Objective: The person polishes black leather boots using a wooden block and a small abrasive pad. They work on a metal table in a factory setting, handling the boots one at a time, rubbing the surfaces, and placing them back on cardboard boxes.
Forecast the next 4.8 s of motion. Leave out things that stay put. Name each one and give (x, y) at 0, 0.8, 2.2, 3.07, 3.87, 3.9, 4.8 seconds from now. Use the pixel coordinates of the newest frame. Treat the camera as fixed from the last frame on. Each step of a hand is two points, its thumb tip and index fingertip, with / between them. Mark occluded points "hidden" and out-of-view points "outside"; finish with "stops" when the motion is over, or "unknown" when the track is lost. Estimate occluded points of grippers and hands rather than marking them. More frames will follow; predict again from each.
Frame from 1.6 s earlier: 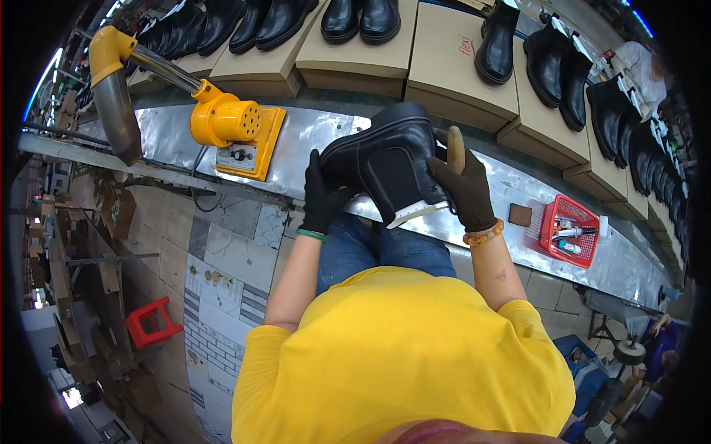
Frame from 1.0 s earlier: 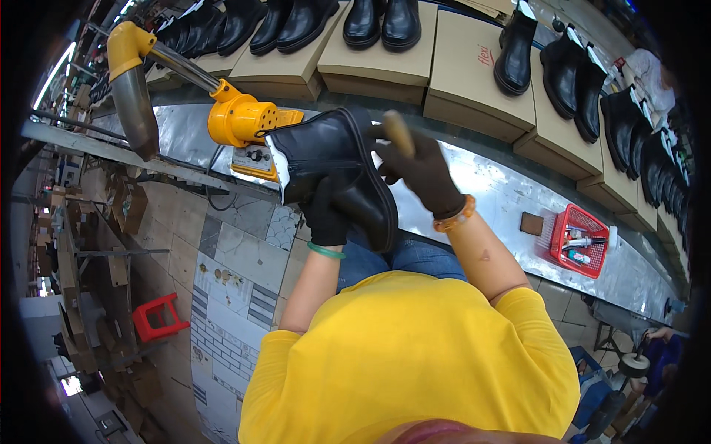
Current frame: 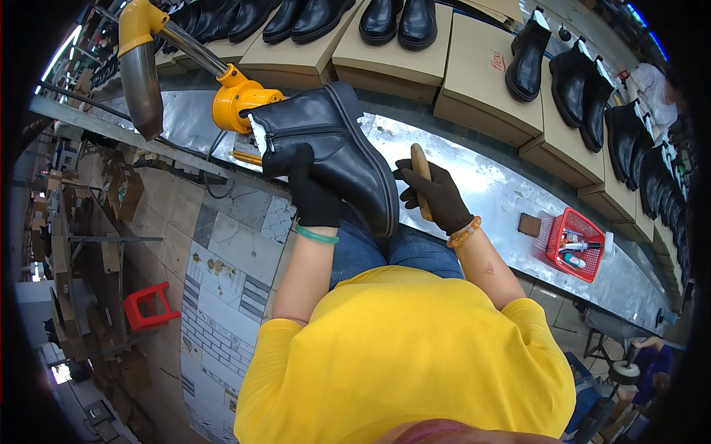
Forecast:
black leather ankle boot: (328, 150) (343, 129) (501, 72) (526, 75) stops
long wooden block: (422, 181) (414, 226) (480, 146) (468, 169) (482, 173) (485, 174) (489, 178)
left hand: (301, 148)/(312, 136) (331, 129)/(321, 119) (391, 191)/(383, 164) (390, 188)/(380, 163) (397, 194)/(390, 166) (399, 194)/(391, 166) unknown
right hand: (404, 171)/(399, 166) (392, 201)/(399, 188) (485, 113)/(475, 114) (462, 146)/(465, 142) (485, 156)/(488, 146) (489, 157)/(492, 147) (491, 162)/(493, 150)

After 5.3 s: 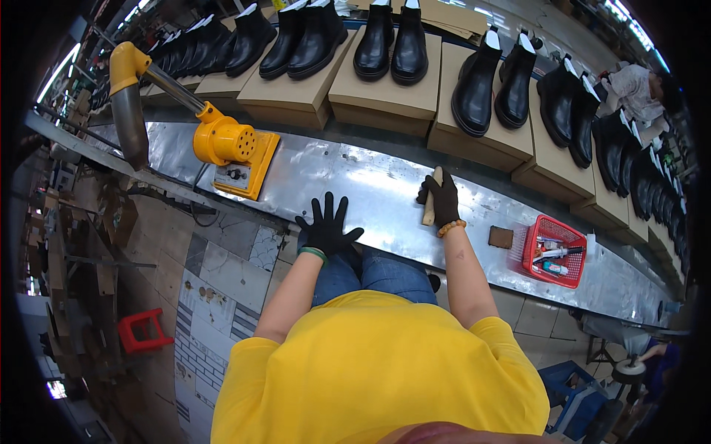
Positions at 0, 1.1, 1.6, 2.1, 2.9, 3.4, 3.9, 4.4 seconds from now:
black leather ankle boot: (318, 43) (318, 43) (336, 49) (328, 71) (319, 214) (316, 195) (325, 178) (328, 179)
long wooden block: (433, 195) (427, 184) (421, 174) (421, 177) (402, 185) stops
small brown abrasive pad: (500, 236) (500, 236) (500, 236) (500, 236) (500, 236) (494, 235) (408, 161) (383, 164)
right hand: (427, 178)/(433, 168) (421, 182)/(428, 171) (424, 187)/(430, 176) (420, 183)/(426, 172) (472, 212)/(479, 198) (484, 242)/(499, 231) (410, 147)/(410, 154) (376, 156)/(391, 151)

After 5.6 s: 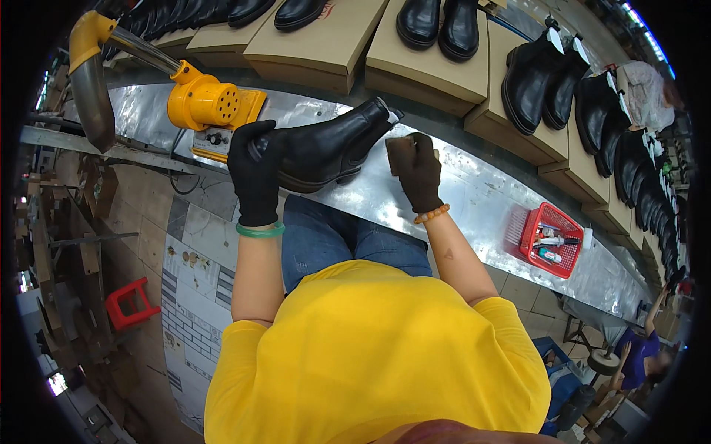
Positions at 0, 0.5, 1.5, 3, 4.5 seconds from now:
black leather ankle boot: (324, 149) (321, 149) (298, 199) (348, 4) (355, 9)
long wooden block: (434, 159) (434, 159) (423, 173) (414, 172) (409, 167)
small brown abrasive pad: (400, 155) (394, 152) (466, 192) stops
left hand: (280, 139)/(269, 125) (276, 138)/(269, 126) (295, 230)/(294, 200) (345, 57)/(324, 41) (347, 145)/(335, 127)
right hand: (393, 143)/(407, 136) (388, 142)/(398, 136) (407, 192)/(419, 166) (406, 186)/(409, 174) (405, 181)/(406, 170)

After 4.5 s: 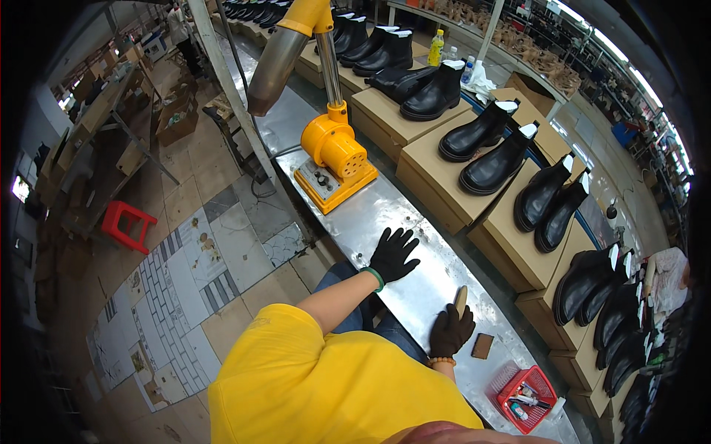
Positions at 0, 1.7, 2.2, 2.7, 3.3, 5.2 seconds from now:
long wooden block: (459, 307) (456, 303) (456, 302) (456, 302) (452, 298) (451, 293)
left hand: (417, 262)/(416, 241) (414, 258)/(414, 237) (413, 257)/(412, 236) (415, 256)/(413, 235) (412, 254)/(411, 234) (408, 250)/(408, 230)
right hand: (444, 315)/(450, 307) (443, 310)/(448, 303) (441, 309)/(448, 301) (443, 307)/(448, 300) (446, 302)/(458, 296) (443, 295)/(453, 294)

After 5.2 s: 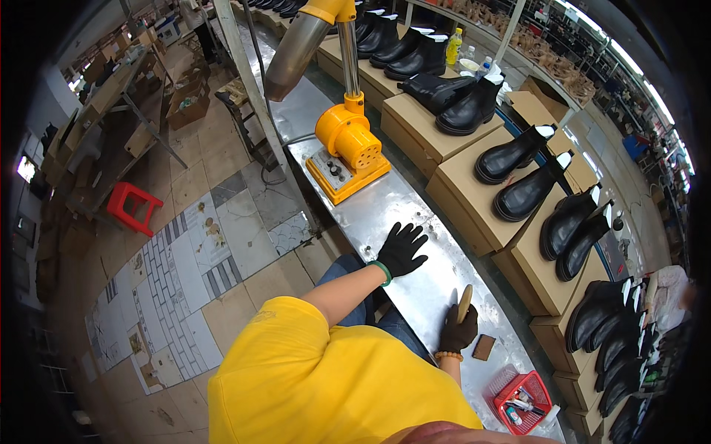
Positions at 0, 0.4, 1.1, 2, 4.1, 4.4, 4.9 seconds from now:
black leather ankle boot: (433, 91) (433, 91) (433, 91) (433, 91) (409, 158) (411, 226) (436, 235)
long wooden block: (463, 305) (463, 305) (464, 302) (465, 302) (471, 293) (462, 258) (466, 276)
right hand: (455, 306)/(465, 306) (454, 306)/(464, 305) (455, 302)/(464, 302) (458, 301)/(472, 299) (460, 284)/(465, 281) (443, 258)/(450, 233) (444, 273)/(463, 254)

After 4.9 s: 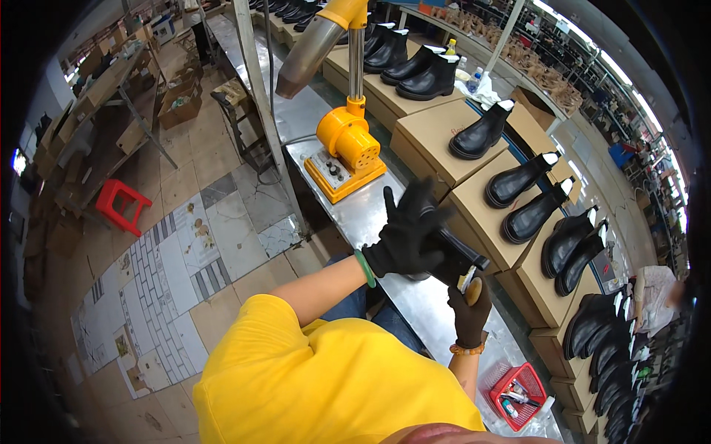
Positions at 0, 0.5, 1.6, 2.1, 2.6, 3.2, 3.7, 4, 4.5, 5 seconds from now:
black leather ankle boot: (447, 253) (446, 265) (291, 162) (283, 155) (283, 149) (272, 154) (273, 167) (277, 155) (271, 158) (270, 157)
long wooden block: (472, 293) (473, 314) (423, 301) (423, 301) (422, 297) (421, 295) (420, 295) stops
left hand: (438, 250)/(452, 206) (422, 263)/(431, 224) (267, 149)/(267, 144) (257, 139)/(259, 144) (261, 126)/(257, 128) (244, 132)/(241, 136) (222, 154)/(246, 143) (229, 142)/(251, 134) (235, 143)/(243, 139) (243, 138)/(257, 143)
right hand: (451, 291)/(470, 271) (458, 307)/(466, 298) (417, 289)/(416, 285) (417, 289)/(416, 284) (416, 287)/(416, 282) stops

